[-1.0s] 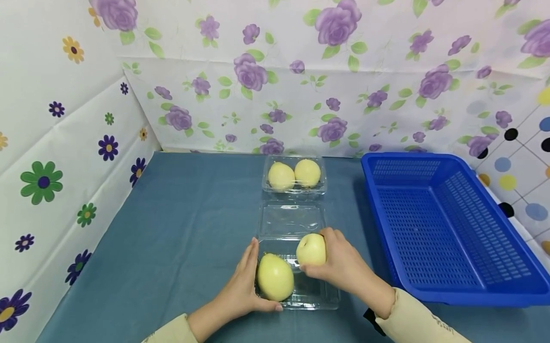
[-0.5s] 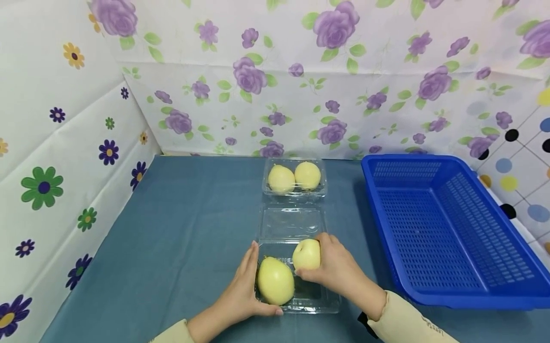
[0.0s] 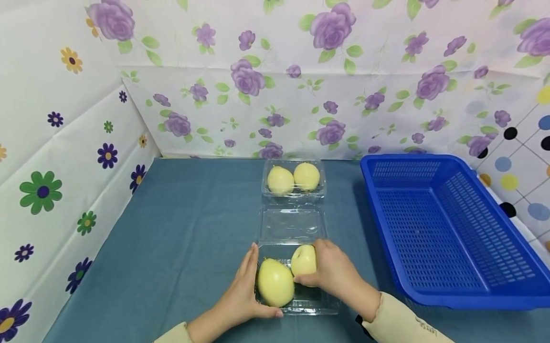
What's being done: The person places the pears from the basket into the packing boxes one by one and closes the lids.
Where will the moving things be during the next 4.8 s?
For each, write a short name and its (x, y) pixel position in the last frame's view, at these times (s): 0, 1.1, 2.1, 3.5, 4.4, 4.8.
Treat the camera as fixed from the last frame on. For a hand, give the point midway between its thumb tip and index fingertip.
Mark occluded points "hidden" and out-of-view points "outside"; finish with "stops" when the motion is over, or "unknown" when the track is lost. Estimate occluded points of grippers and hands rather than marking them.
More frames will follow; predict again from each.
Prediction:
pale yellow pear: (305, 261) (305, 267) (312, 243) stops
clear plastic clamshell box: hidden (296, 266) (296, 262) (296, 267) (296, 253) (296, 241)
right hand: (298, 264) (300, 271) (321, 223) (329, 231) (329, 217) (329, 206)

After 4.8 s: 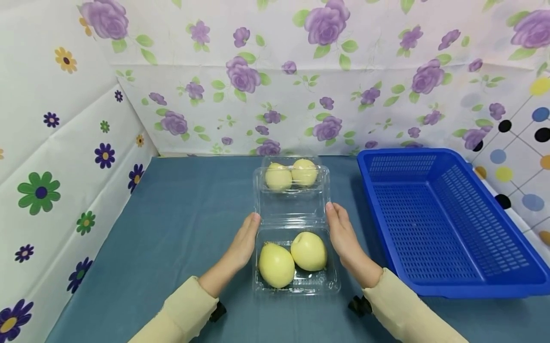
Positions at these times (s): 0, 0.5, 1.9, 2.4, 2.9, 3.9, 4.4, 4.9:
left hand: (254, 211) (253, 200) (250, 197) (253, 201) (253, 211) (255, 238) (259, 254) (263, 262)
right hand: (326, 202) (327, 194) (336, 191) (337, 198) (335, 209) (335, 236) (331, 247) (326, 258)

